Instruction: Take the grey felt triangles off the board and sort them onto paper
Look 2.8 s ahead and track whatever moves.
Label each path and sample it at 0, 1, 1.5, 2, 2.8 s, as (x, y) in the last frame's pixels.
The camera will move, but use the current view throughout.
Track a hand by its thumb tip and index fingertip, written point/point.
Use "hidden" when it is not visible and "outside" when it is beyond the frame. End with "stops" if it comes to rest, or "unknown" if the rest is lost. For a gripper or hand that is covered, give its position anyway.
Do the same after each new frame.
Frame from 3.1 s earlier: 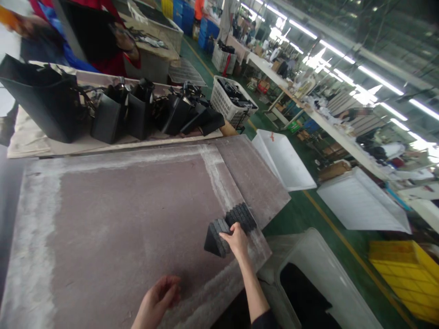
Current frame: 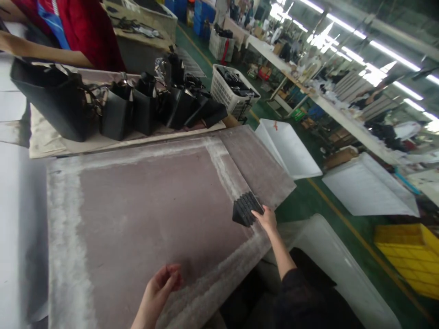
stack of grey felt triangles: (246, 209) (246, 209) (247, 208) (247, 208) (206, 237)
left hand: (179, 271)/(180, 268) (183, 265)/(181, 264) (183, 265)/(181, 264) (182, 264)/(180, 263) (177, 270)/(187, 252)
right hand: (253, 210)/(261, 206) (257, 206)/(257, 208) (253, 213)/(256, 207) (250, 213)/(253, 208) (212, 242)/(211, 229)

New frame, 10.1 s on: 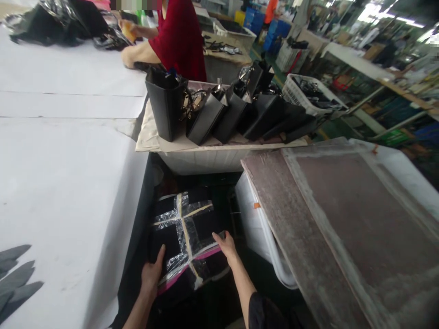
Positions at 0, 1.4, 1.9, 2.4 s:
taped black and pink fabric bundle: (187, 242) (202, 192) (205, 194) (206, 193)
right hand: (213, 234)/(217, 233) (209, 172)/(209, 164) (204, 195)/(205, 186) (206, 194)/(205, 187)

